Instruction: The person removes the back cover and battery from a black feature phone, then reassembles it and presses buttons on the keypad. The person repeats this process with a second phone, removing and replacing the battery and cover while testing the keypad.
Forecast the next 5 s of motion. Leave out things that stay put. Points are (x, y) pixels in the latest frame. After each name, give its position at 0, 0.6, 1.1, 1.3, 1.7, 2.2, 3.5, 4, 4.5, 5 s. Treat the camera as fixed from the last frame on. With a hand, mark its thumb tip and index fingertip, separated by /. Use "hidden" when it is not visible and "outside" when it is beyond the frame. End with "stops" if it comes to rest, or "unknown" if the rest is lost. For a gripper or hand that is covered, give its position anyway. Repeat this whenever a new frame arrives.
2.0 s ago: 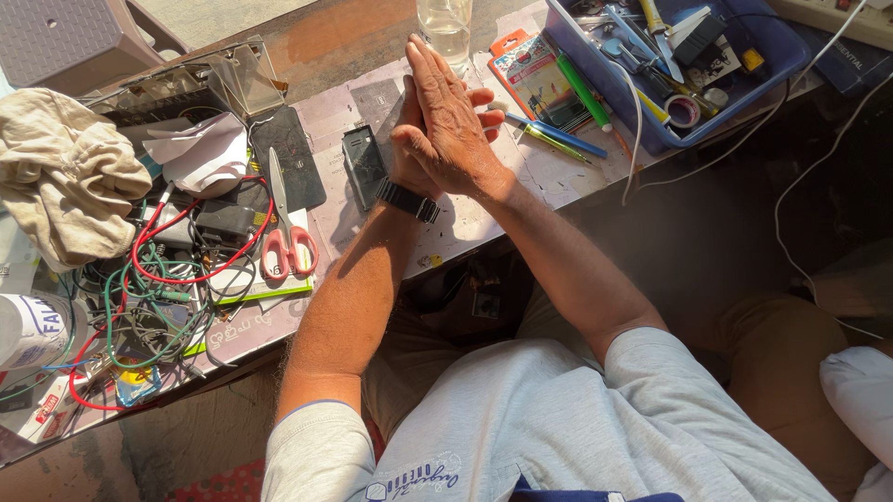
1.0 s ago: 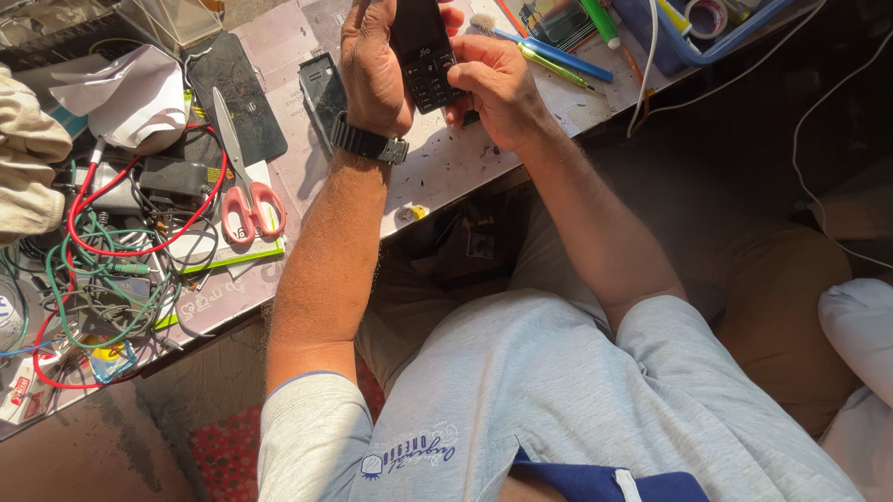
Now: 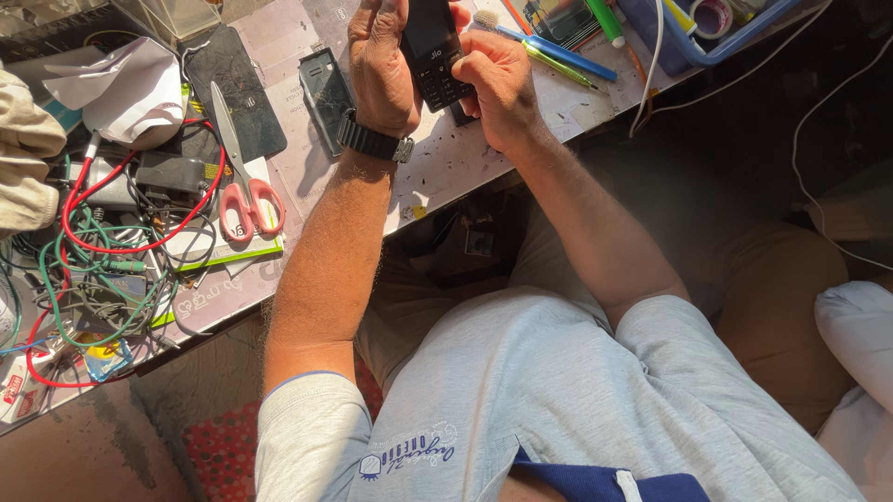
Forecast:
black Jio keypad phone: (434, 46) (435, 46) (435, 48) (436, 48) (436, 48) (436, 47) (443, 47) (417, 37) (391, 27) (398, 14)
flat black phone battery: (465, 113) (465, 113) (465, 113) (465, 113) (465, 113) (465, 113) (465, 113) (465, 113) (498, 71) (507, 69)
left hand: (393, 2)/outside outside/(428, 1) outside/(428, 4) (389, 0)/(429, 6) (390, 3)/(429, 5) (391, 4)/(432, 6) (411, 19)/outside unknown
right hand: (462, 64)/(444, 69) (463, 65)/(443, 68) (463, 65)/(445, 71) (464, 66)/(446, 70) (463, 65)/(447, 70) (465, 65)/(446, 69) (470, 59)/(453, 57) (446, 86)/(471, 54) (498, 64)/(489, 67) (527, 90)/(503, 65)

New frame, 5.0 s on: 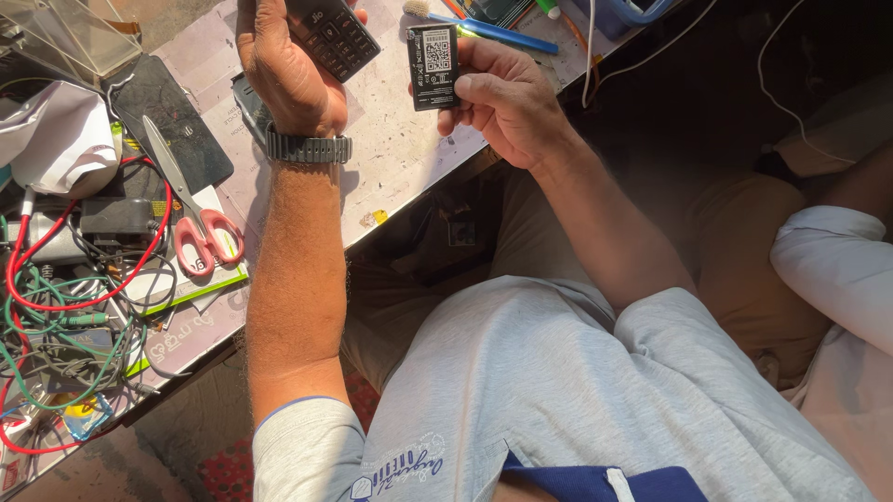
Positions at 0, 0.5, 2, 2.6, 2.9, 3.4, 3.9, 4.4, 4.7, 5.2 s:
black Jio keypad phone: (315, 22) (325, 38) (329, 32) (337, 32) (332, 27) (336, 29) (338, 34) stops
flat black phone battery: (434, 67) (415, 102) (457, 92) stops
left hand: outside (281, 0)/(309, 2) outside outside outside outside (270, 4)/outside (271, 5)/outside (274, 3)/outside (272, 0)/outside
right hand: (462, 83)/(435, 61) (394, 93)/(405, 53) (370, 58)/(352, 59) (371, 51)/(357, 58) (371, 42)/(360, 58) (372, 43)/(352, 50) (374, 42)/(360, 56) stops

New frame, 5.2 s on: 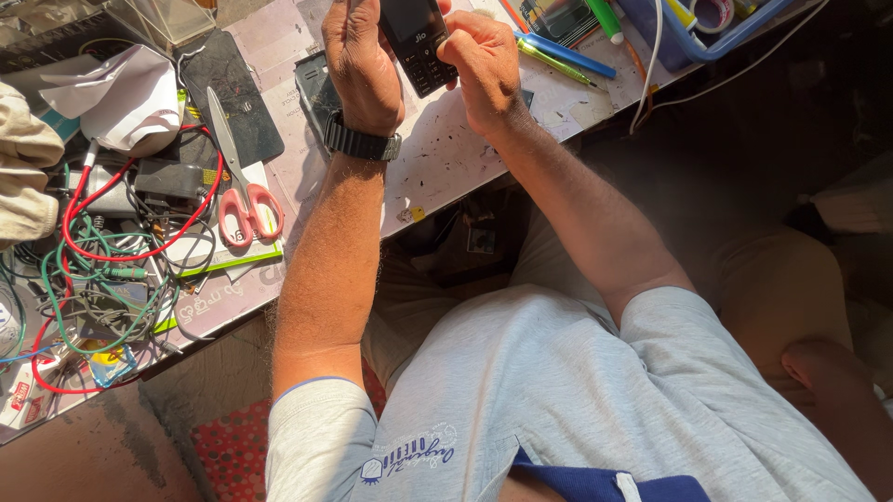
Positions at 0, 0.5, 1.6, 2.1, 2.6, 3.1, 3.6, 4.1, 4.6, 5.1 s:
black Jio keypad phone: (417, 32) (415, 25) (414, 19) (415, 22) (398, 20) (360, 61) (364, 83) (365, 86) (369, 88) (370, 76)
left hand: outside outside (414, 3)/outside (414, 3)/outside outside (376, 98)/(366, 53) (379, 113)/(372, 94) (380, 112)/(373, 100) (384, 111)/(378, 97) (386, 110)/(380, 100)
right hand: (447, 47)/(430, 50) (446, 45)/(428, 48) (448, 41)/(434, 45) (449, 39)/(434, 46) (415, 64)/(402, 40) (380, 115)/(365, 85) (382, 133)/(368, 94) (383, 151)/(371, 92) (386, 147)/(375, 92) (387, 140)/(375, 95)

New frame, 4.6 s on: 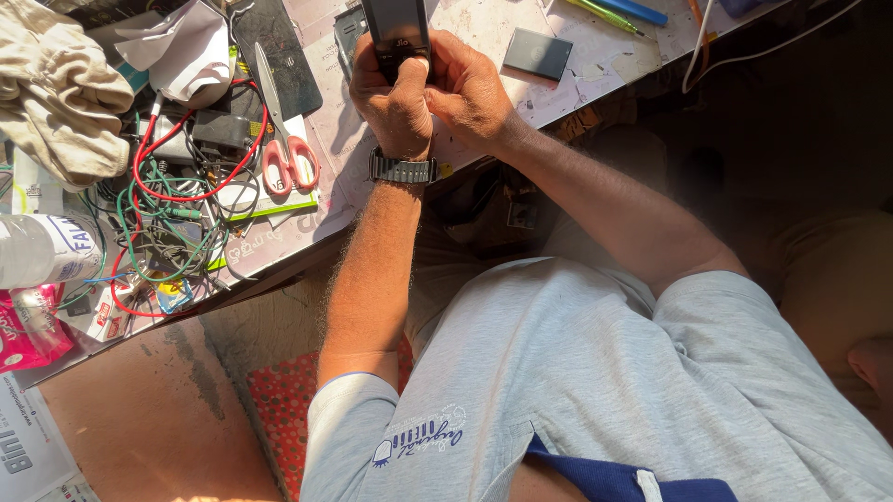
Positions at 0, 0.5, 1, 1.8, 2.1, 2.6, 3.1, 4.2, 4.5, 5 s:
left hand: (413, 61)/(406, 44) (414, 59)/(408, 47) (416, 59)/(409, 43) (415, 59)/(408, 48) (416, 60)/(409, 50) (416, 61)/(408, 51) (415, 58)/(407, 46) (370, 9)/outside (371, 9)/outside (373, 9)/outside
right hand: (414, 98)/(403, 39) (415, 91)/(404, 43) (414, 89)/(405, 45) (416, 92)/(404, 48) (417, 93)/(404, 48) (416, 92)/(404, 50) (414, 88)/(404, 48) (437, 56)/(420, 60) (441, 56)/(425, 67) (445, 51)/(430, 64)

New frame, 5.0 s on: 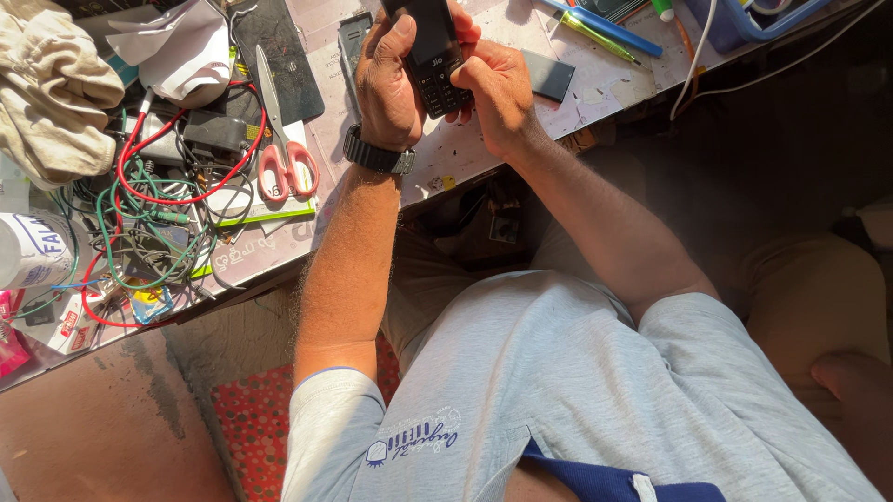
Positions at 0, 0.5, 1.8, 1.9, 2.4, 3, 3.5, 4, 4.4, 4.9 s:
black Jio keypad phone: (433, 53) (421, 62) (409, 56) (410, 56) (390, 57) (390, 66) (394, 65) (392, 74) stops
left hand: (400, 24)/(441, 14) (388, 17)/(428, 0) (386, 30)/(404, 3) (387, 31)/(404, 2) (367, 36)/outside (352, 48)/(362, 9) (360, 41)/outside (336, 19)/(353, 37) (350, 27)/outside (374, 26)/(366, 7)
right hand: (462, 70)/(446, 81) (451, 87)/(439, 89) (451, 78)/(443, 62) (451, 78)/(444, 64) (413, 131)/(421, 61) (412, 133)/(425, 55) (415, 130)/(425, 55) (414, 134)/(422, 65) (409, 135)/(416, 81) (414, 144)/(417, 78)

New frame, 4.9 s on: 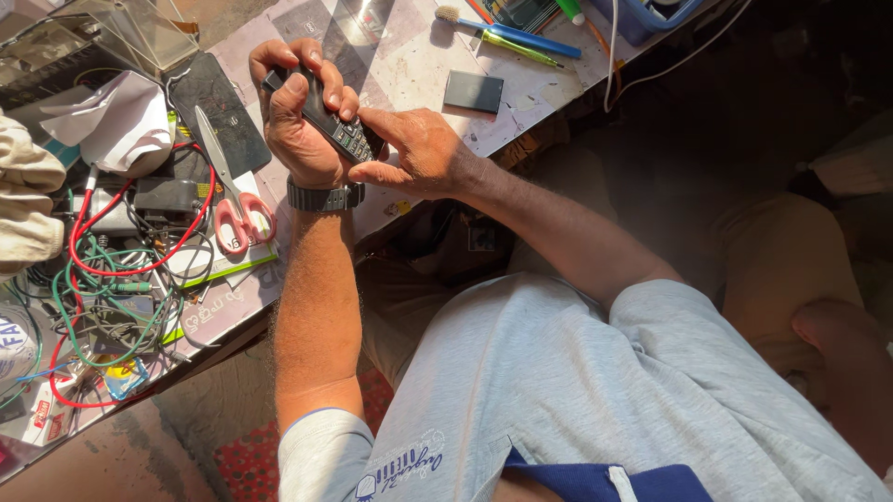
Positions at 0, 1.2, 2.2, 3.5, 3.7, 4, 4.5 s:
black Jio keypad phone: (326, 119) (327, 133) (332, 123) (317, 59) (312, 62) (307, 64) (305, 63)
left hand: (297, 80)/(287, 62) (331, 122)/(336, 128) (361, 146)/(358, 152) (275, 10)/(277, 16) (273, 15)/(277, 19) (264, 19)/(268, 23) (264, 18)/(265, 23)
right hand: (356, 181)/(352, 118) (341, 181)/(338, 125) (350, 171)/(352, 120) (339, 122)/(342, 57) (339, 123)/(343, 57) (337, 124)/(337, 59) (333, 122)/(332, 60)

